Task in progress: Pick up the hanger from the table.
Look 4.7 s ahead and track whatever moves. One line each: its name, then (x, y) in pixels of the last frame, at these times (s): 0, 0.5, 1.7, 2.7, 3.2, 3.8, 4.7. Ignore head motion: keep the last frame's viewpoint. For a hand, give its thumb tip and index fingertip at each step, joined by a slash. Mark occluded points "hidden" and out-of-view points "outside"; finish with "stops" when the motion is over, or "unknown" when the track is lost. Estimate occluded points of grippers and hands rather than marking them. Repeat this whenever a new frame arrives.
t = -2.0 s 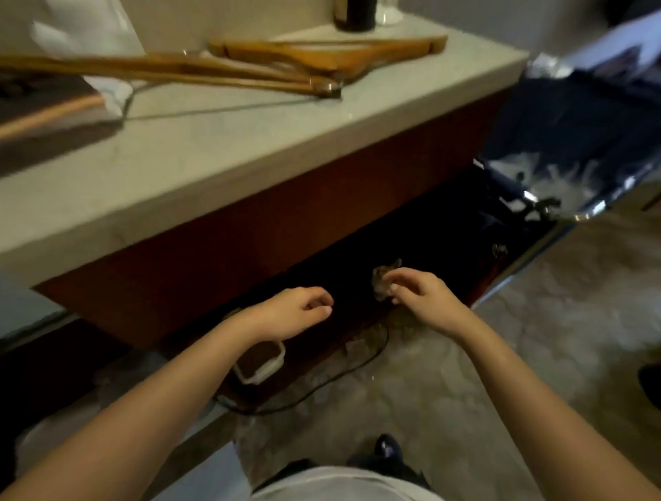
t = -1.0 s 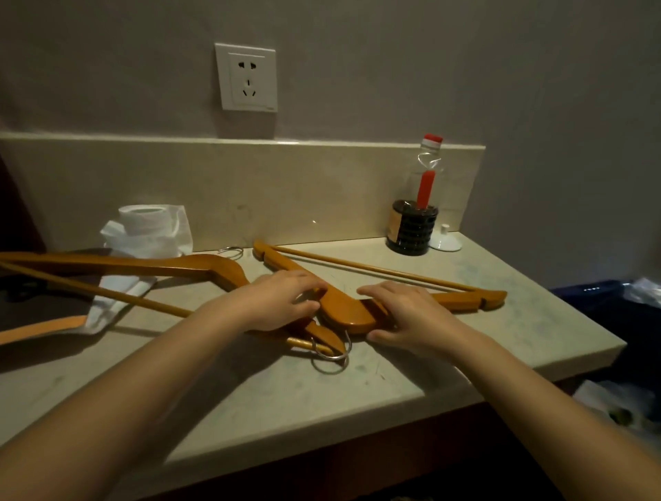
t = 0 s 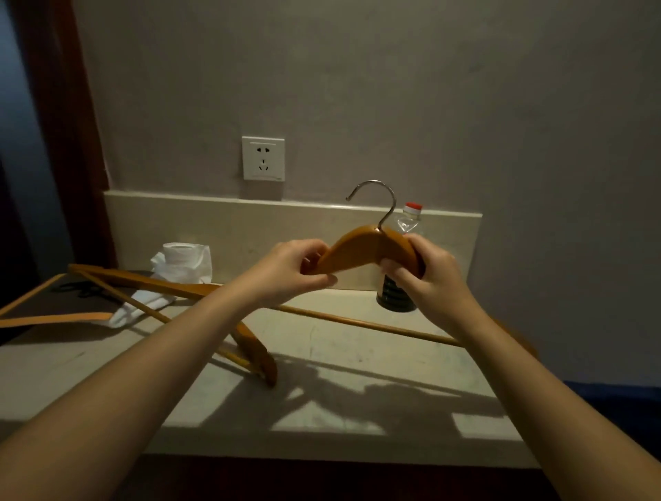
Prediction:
wooden hanger with metal hook: (367, 247) (315, 219) (38, 217) hidden hidden hidden hidden
wooden hanger with metal hook: (207, 293) (207, 293) (220, 280) outside outside outside outside
left hand: (340, 278)/(343, 260) (298, 269)/(294, 275) (50, 262)/(54, 272) unknown
right hand: (378, 261)/(382, 252) (355, 239)/(356, 209) (230, 307)/(239, 308) (25, 415)/(30, 451) outside outside outside

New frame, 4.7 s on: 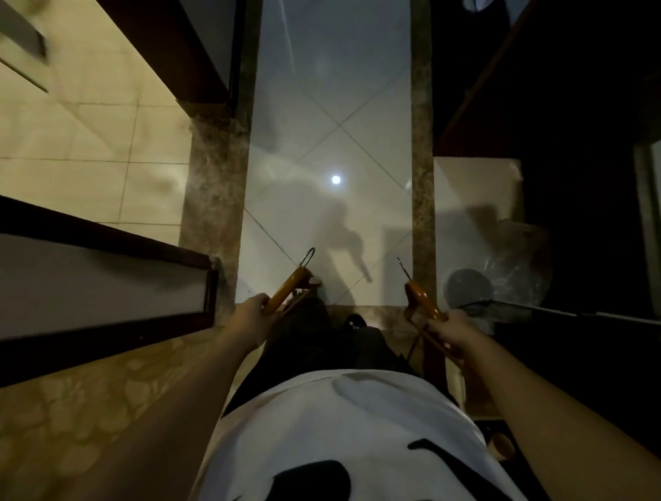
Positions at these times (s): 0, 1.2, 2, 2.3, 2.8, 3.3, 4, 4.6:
wooden hanger with metal hook: (299, 279) outside outside outside outside outside outside hidden
wooden hanger with metal hook: (415, 294) (469, 1) outside outside outside outside hidden hidden
left hand: (282, 311)/(277, 310) (356, 17)/(349, 18) outside outside outside outside outside unknown
right hand: (421, 315)/(427, 327) (473, 62)/(472, 80) outside outside outside outside outside unknown

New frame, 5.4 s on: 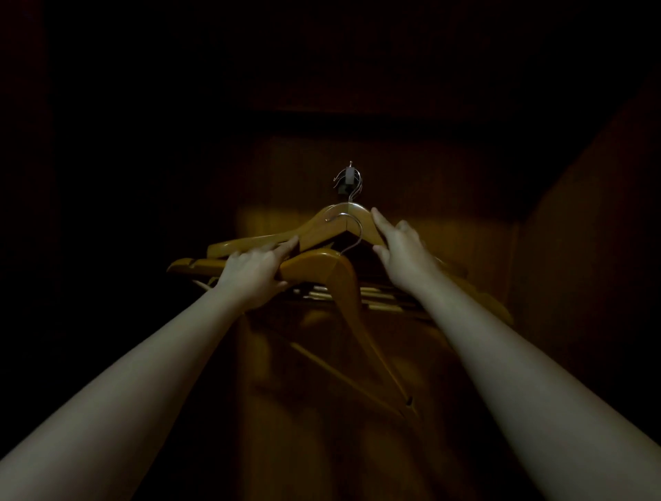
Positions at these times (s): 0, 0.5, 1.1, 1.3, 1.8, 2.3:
wooden hanger with metal hook: (330, 269) (324, 292) (290, 428) (287, 414) (350, 223) (352, 193)
wooden hanger with metal hook: (349, 219) (342, 219) (322, 233) (322, 233) hidden hidden
left hand: (290, 279)/(296, 227) (281, 305)/(284, 249) (257, 459)/(250, 425) (241, 454)/(249, 400) (300, 245)/(309, 210) (311, 210)/(315, 181)
right hand: (375, 243)/(376, 201) (376, 273)/(384, 230) (295, 485)/(317, 401) (301, 462)/(319, 383) (367, 260)/(383, 204) (370, 218)/(380, 169)

